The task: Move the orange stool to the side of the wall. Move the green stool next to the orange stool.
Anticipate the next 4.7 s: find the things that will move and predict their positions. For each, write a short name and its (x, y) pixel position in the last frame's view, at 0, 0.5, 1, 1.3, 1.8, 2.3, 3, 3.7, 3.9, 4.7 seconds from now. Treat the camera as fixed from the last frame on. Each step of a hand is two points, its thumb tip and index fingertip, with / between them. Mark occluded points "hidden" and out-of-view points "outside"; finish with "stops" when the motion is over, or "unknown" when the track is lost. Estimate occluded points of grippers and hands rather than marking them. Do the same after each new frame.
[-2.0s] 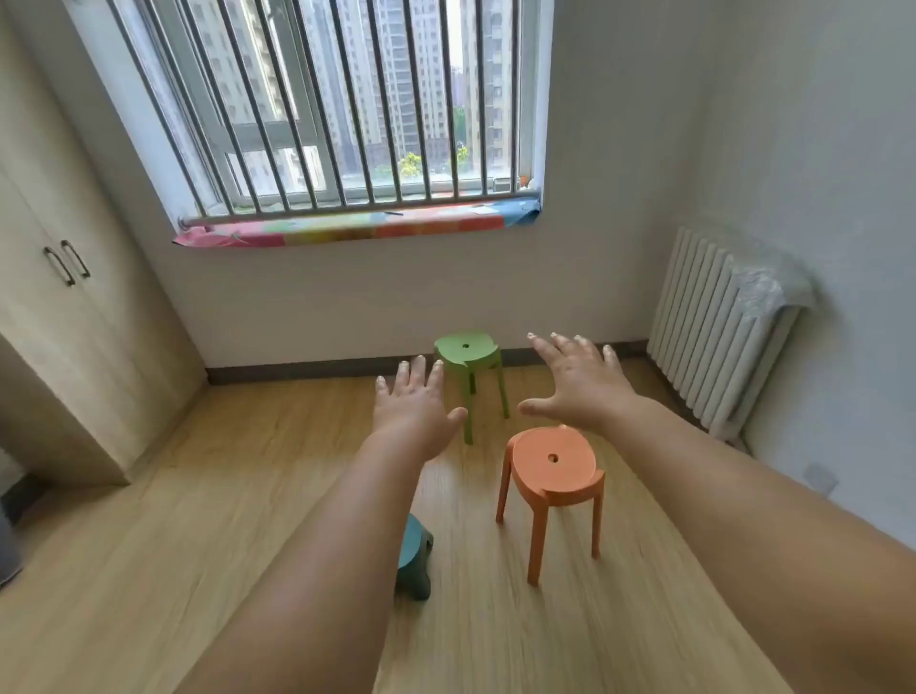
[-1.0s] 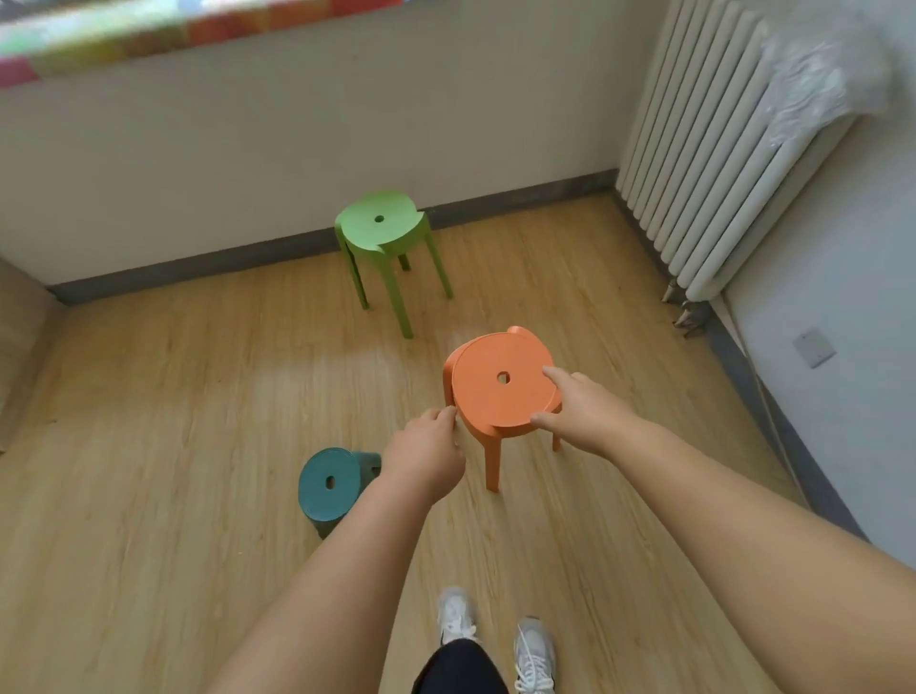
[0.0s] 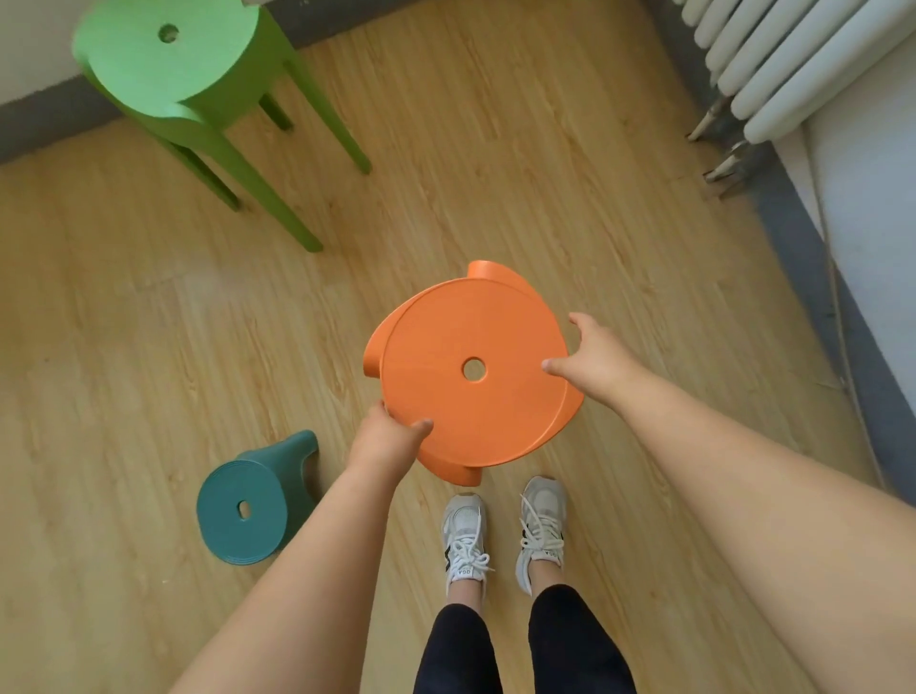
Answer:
orange plastic stool: (474, 371) (473, 371) (576, 383) (715, 422) (903, 500) outside outside outside stops
left hand: (428, 415)/(391, 401) (433, 409)/(405, 397) (524, 412)/(492, 372) (681, 435)/(650, 392) outside/(878, 442) outside outside outside outside/(897, 406) (125, 383)/(84, 314)
right hand: (541, 364)/(573, 313) (524, 369)/(551, 332) (647, 411)/(672, 392) (804, 495)/(817, 478) outside outside outside outside outside (254, 311)/(309, 173)

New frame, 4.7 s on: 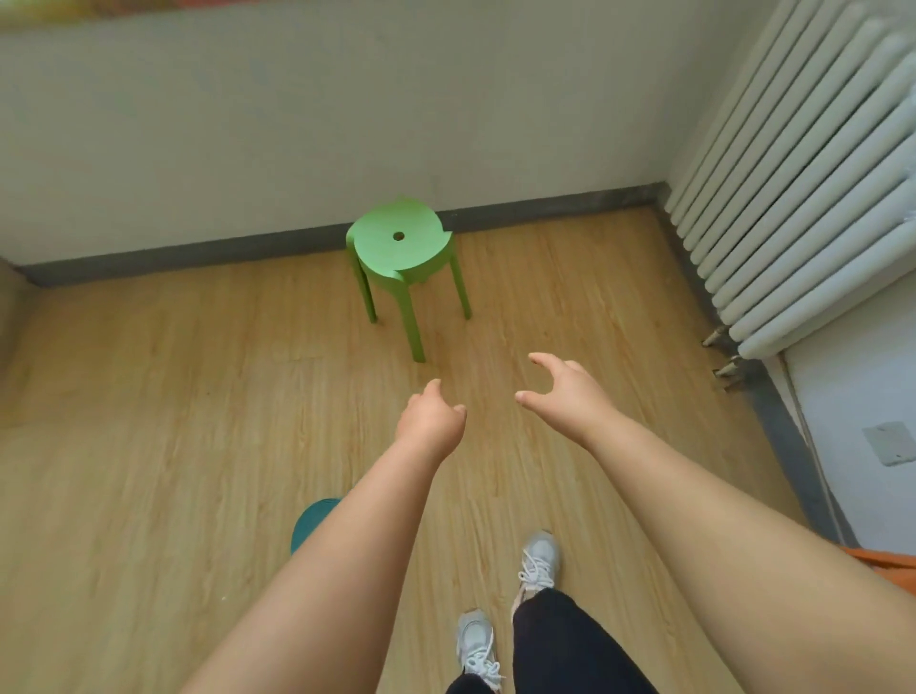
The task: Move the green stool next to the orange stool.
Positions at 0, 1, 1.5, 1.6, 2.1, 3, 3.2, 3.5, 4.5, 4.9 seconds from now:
green plastic stool: (401, 246) (401, 246) (401, 246) (401, 246) (400, 254) (475, 253) (518, 278) (577, 345) (739, 618) (786, 529)
left hand: (454, 402)/(430, 376) (367, 211)/(351, 211) (368, 232)/(355, 238) (373, 245)/(362, 252) (379, 253)/(373, 262) (439, 236)/(437, 236) (482, 255)/(482, 252) (543, 314)/(546, 309) (721, 562)/(721, 546) (768, 479)/(772, 472)
right hand: (518, 388)/(532, 350) (413, 194)/(430, 181) (415, 201)/(431, 188) (417, 213)/(434, 202) (414, 227)/(430, 226) (490, 248)/(512, 258) (531, 279)/(555, 292) (588, 354)/(610, 377) (762, 665)/(768, 689) (810, 562)/(814, 595)

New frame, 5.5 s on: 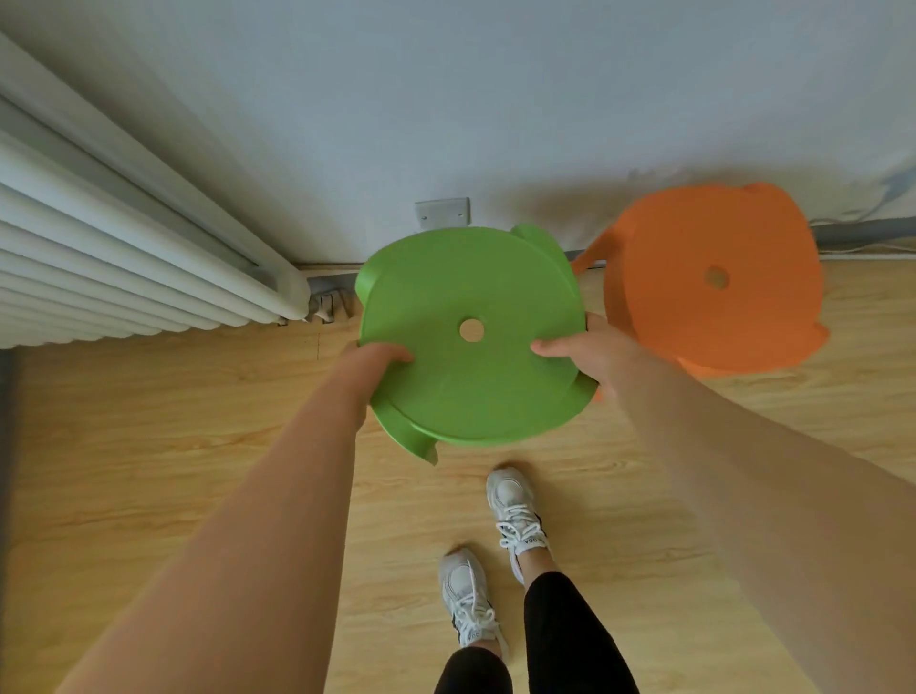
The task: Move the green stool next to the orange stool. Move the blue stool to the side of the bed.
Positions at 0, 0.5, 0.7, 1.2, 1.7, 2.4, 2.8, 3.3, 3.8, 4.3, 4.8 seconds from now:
green plastic stool: (471, 332) (466, 301) (466, 306) (466, 298) (466, 298) hidden hidden hidden hidden hidden hidden
left hand: (409, 354)/(389, 346) (408, 339)/(387, 306) (404, 333)/(371, 298) (384, 427)/(333, 401) outside outside outside outside outside outside outside
right hand: (525, 347)/(545, 322) (509, 325)/(540, 289) (508, 331)/(544, 299) (468, 375)/(436, 306) outside outside outside outside outside outside outside

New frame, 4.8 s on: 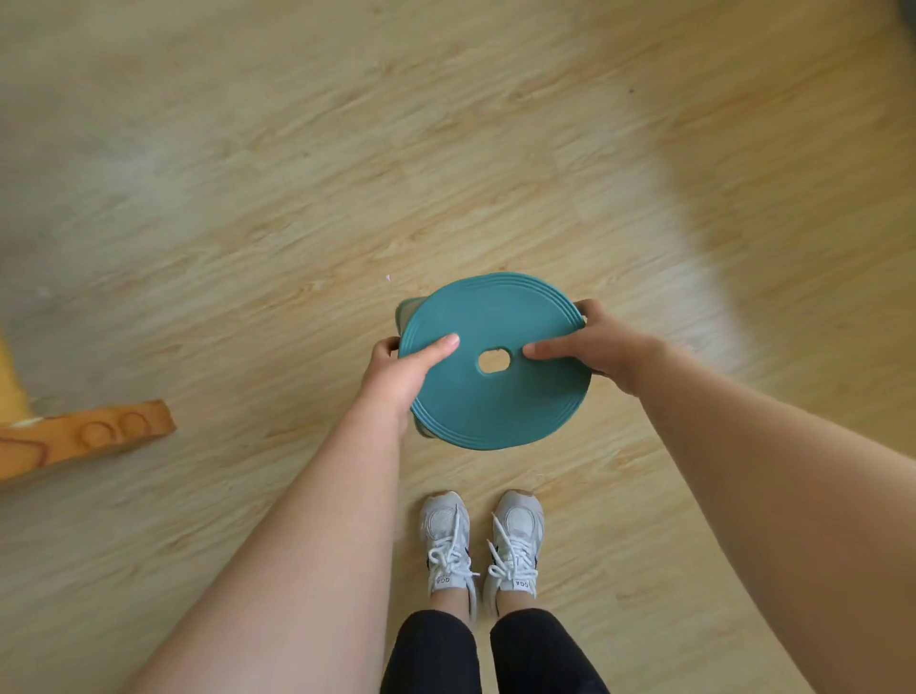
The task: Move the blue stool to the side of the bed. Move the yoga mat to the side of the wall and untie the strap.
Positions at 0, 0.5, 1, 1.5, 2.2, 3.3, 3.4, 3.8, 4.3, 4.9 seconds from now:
small teal-blue stool: (494, 361) (349, 186) (186, 40) outside (171, 61) (225, 111) (225, 111) (225, 111) (225, 111) hidden
left hand: (459, 336)/(420, 340) (205, 85)/(212, 133) outside outside outside outside outside outside outside unknown
right hand: (523, 353)/(557, 316) (308, 100)/(385, 79) outside outside outside outside outside outside outside unknown

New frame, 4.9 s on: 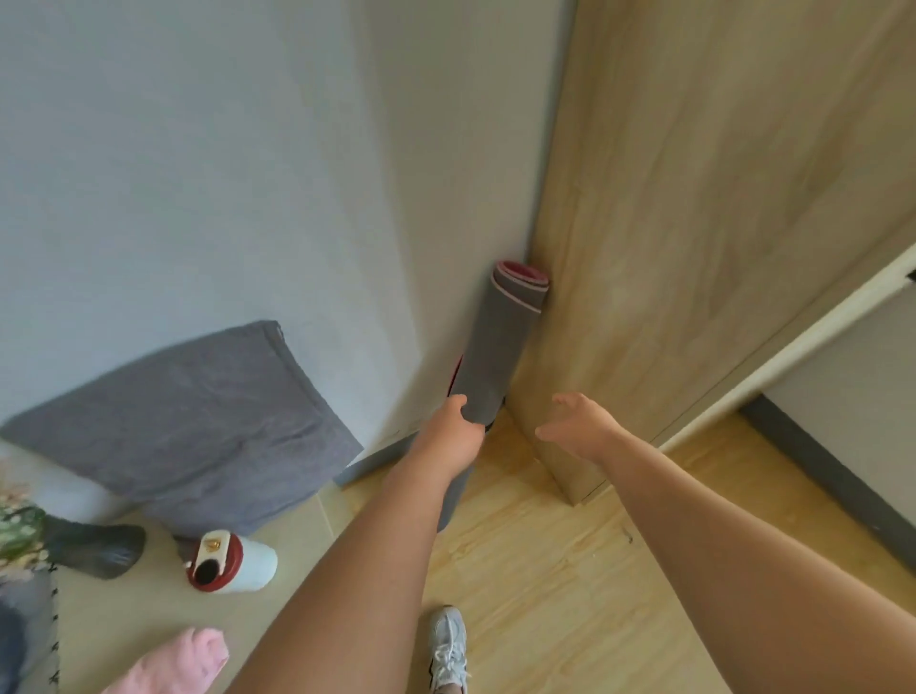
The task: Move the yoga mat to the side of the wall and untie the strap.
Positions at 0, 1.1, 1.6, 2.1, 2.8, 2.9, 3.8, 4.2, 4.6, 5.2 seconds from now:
rolled gray and pink yoga mat with black strap: (487, 379) (491, 404) (481, 443) (496, 485) (757, 653) outside outside outside outside hidden
left hand: (476, 420)/(467, 391) (488, 294)/(485, 280) (500, 315)/(518, 316) (505, 397)/(520, 391) outside outside unknown
right hand: (539, 428)/(556, 392) (524, 293)/(520, 274) (517, 354)/(508, 341) (547, 421)/(549, 426) outside outside unknown

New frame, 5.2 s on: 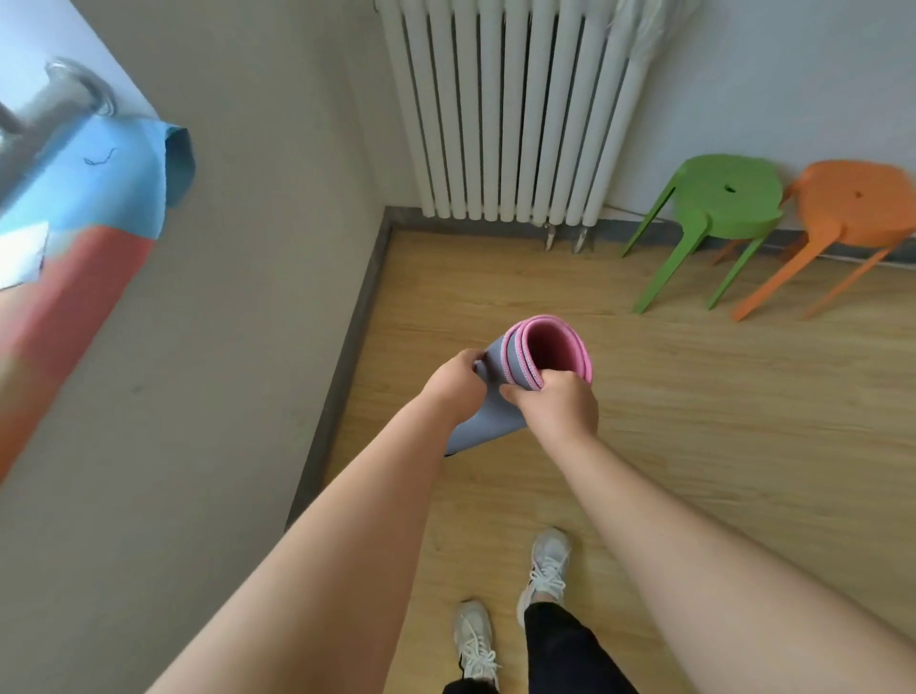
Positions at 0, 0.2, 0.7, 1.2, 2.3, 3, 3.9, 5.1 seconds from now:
rolled gray and pink yoga mat with black strap: (487, 412) (494, 359) (481, 292) (504, 325) (496, 369) (490, 376) (493, 360) (485, 389)
left hand: (473, 376)/(481, 349) (482, 336)/(484, 311) (493, 296)/(498, 273) (520, 338)/(533, 318) (540, 381)/(551, 368) (475, 376)/(478, 359) (478, 343)/(474, 338) (476, 398)/(480, 366)
right hand: (503, 385)/(520, 399) (512, 332)/(529, 347) (532, 278)/(543, 290) (574, 323)/(579, 323) (594, 379)/(602, 369) (498, 358)/(494, 352) (486, 361)/(498, 345) (486, 396)/(486, 374)

